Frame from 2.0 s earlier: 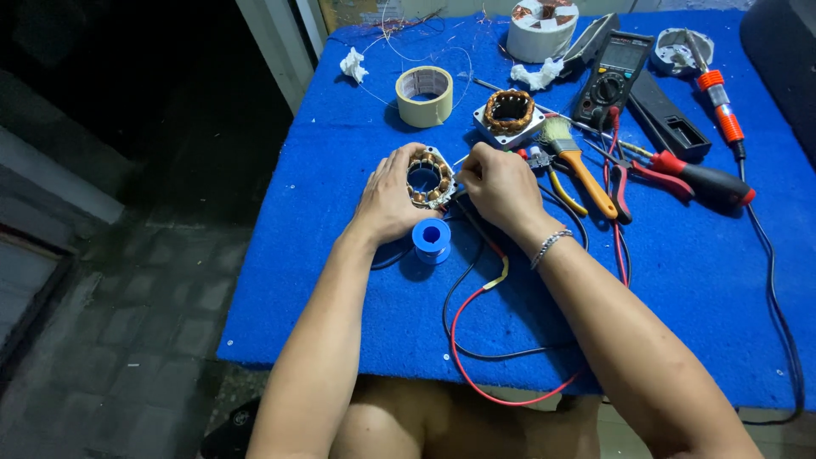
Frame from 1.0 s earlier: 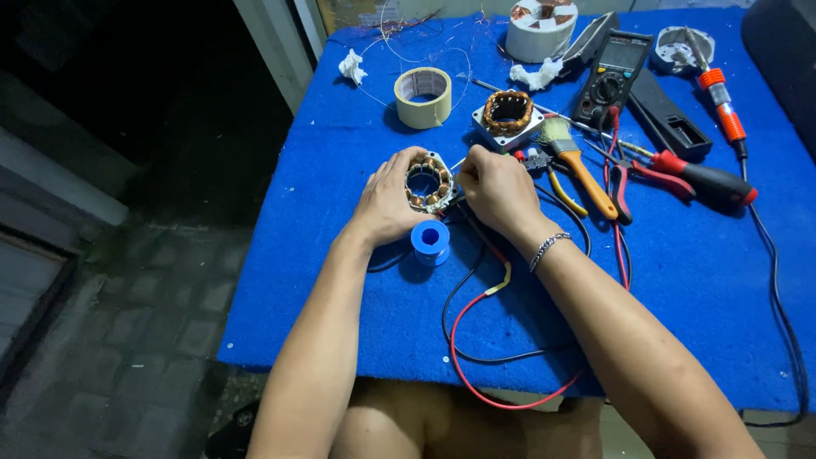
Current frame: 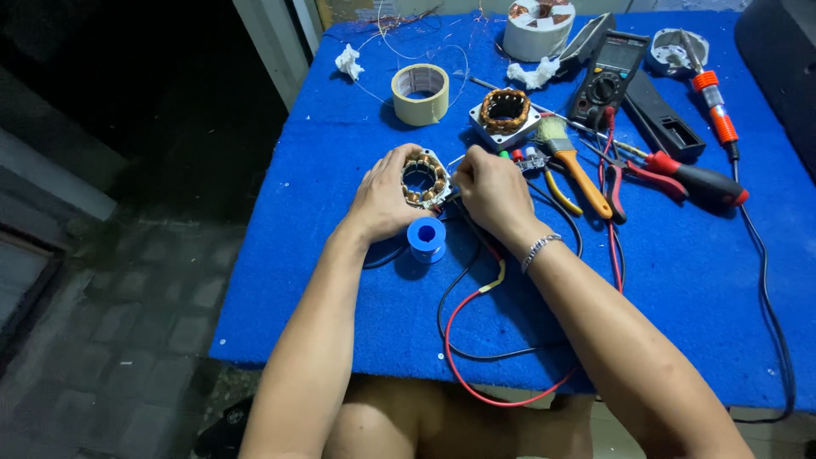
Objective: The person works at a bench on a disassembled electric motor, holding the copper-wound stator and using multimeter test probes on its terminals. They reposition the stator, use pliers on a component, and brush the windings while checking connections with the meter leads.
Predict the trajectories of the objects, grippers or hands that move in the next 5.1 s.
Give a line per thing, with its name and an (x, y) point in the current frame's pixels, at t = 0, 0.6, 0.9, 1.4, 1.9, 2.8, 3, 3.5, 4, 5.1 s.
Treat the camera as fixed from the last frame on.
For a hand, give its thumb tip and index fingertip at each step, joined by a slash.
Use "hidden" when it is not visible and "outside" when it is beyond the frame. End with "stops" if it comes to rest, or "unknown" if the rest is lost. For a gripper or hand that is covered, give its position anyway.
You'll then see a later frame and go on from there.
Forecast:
orange-handled paintbrush: (571, 162) (571, 162) (571, 162) (571, 162) (571, 162) (571, 162) (571, 162) (571, 162) (571, 162) (549, 124)
right hand: (457, 175)/(465, 173) (457, 176)/(464, 176) (455, 178)/(462, 177) (453, 175)/(463, 173) (451, 186)/(458, 178) (452, 181)/(460, 175) (451, 185)/(459, 178) (452, 185)/(459, 179) (459, 182)/(461, 177) (554, 130)/(556, 118)

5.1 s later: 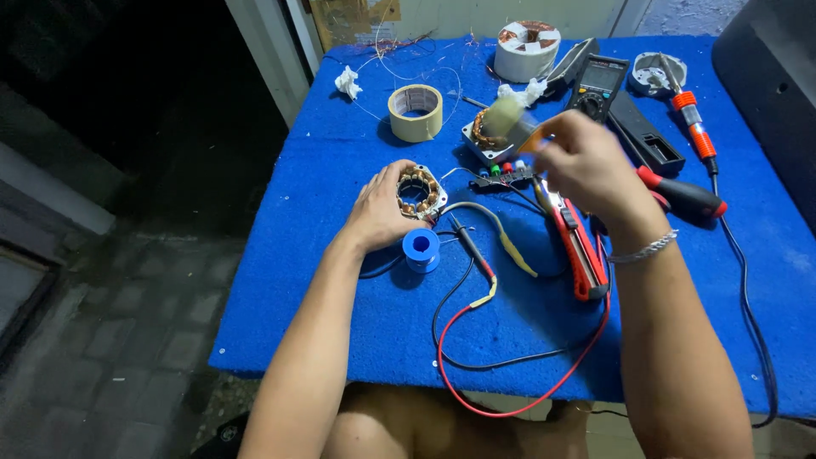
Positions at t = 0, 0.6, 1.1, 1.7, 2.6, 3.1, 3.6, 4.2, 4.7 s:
orange-handled paintbrush: (538, 140) (487, 200) (489, 229) (640, 79) (567, 183) stops
gray test probe with black lead: hidden hidden hidden hidden (358, 230) (360, 234) (356, 229) (334, 209) (315, 225)
left hand: (429, 227)/(412, 165) (430, 228)/(412, 166) (430, 227)/(413, 167) (427, 229)/(405, 161) (363, 265)/(338, 241) (352, 256)/(336, 256) (352, 250)/(335, 253) (330, 230)/(321, 213) (331, 229)/(326, 203)
right hand: (543, 146)/(545, 135) (482, 200)/(483, 196) (493, 222)/(482, 216) (630, 96)/(658, 70) (646, 307)/(652, 288) (651, 297)/(651, 284) (659, 287)/(650, 280) (659, 289)/(662, 271) (650, 285)/(648, 271)

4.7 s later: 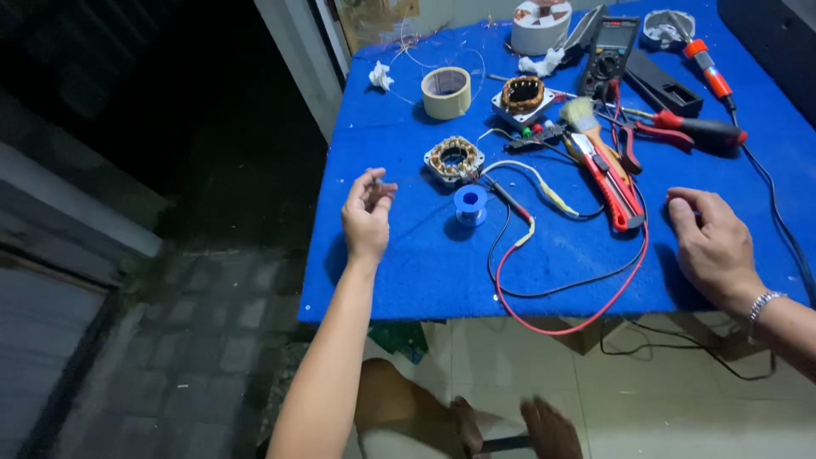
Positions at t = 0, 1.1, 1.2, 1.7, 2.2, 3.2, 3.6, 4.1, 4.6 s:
gray test probe with black lead: (374, 191) (391, 143) (395, 141) (513, 118) (513, 128) (512, 131) (510, 131) (518, 129) (517, 131)
test probe with taped red lead: (509, 199) (557, 131) (575, 130) (600, 130) (596, 142) stops
left hand: (387, 194)/(382, 172) (395, 140)/(381, 146) (398, 137)/(385, 145) (525, 117)/(517, 114) (518, 124)/(510, 125) (517, 125)/(509, 128) (514, 125)/(507, 128) (525, 128)/(516, 126) (524, 130)/(517, 128)
right hand: (675, 203)/(673, 194) (561, 139)/(558, 111) (571, 134)/(581, 110) (583, 121)/(582, 118) (577, 134)/(576, 129) (577, 134)/(575, 129) (576, 134)/(575, 130) (571, 132)/(571, 121) (571, 138)/(572, 132)

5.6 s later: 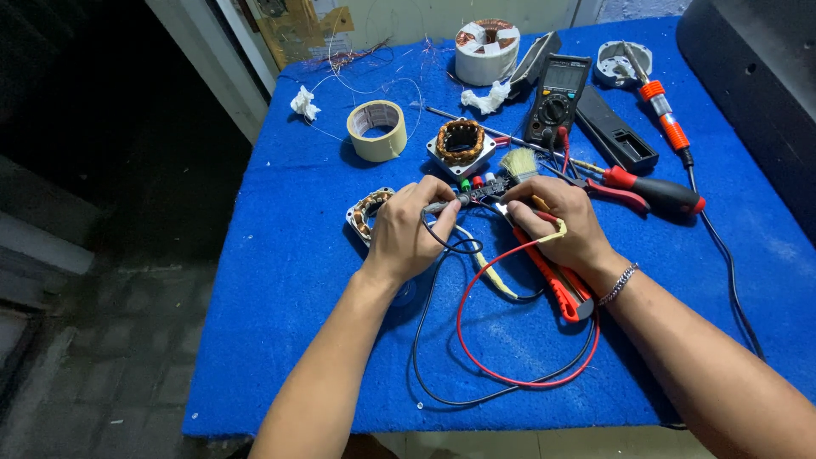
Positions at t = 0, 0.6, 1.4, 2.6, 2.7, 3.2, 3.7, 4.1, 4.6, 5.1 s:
gray test probe with black lead: (444, 205) (444, 205) (444, 204) (349, 179) (353, 182) (372, 185) (394, 194) (394, 189) (360, 181) (390, 185)
left hand: (453, 204)/(446, 199) (455, 203)/(447, 196) (455, 204)/(446, 197) (354, 164)/(353, 175) (359, 167)/(358, 177) (379, 170)/(375, 179) (406, 185)/(398, 188) (408, 184)/(398, 187) (385, 165)/(375, 179) (410, 176)/(393, 188)

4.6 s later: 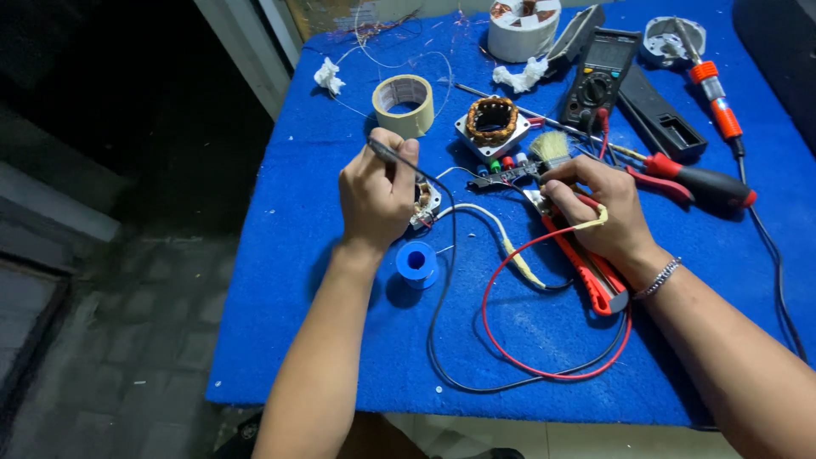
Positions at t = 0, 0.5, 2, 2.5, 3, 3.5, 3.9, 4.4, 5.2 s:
gray test probe with black lead: (389, 158) (419, 163) (401, 160) stops
test probe with taped red lead: (578, 195) (577, 194) (576, 194) (576, 192) (572, 197) (569, 197) (570, 197) (554, 196) (540, 196)
left hand: (416, 142)/(404, 157) (440, 155)/(421, 167) (423, 154)/(420, 168) stops
right hand: (550, 185)/(549, 179) (550, 185)/(548, 178) (551, 187)/(548, 178) (551, 185)/(550, 177) (546, 189)/(543, 180) (544, 192)/(540, 182) (545, 191)/(544, 178) (533, 199)/(529, 188) (528, 209)/(517, 188)

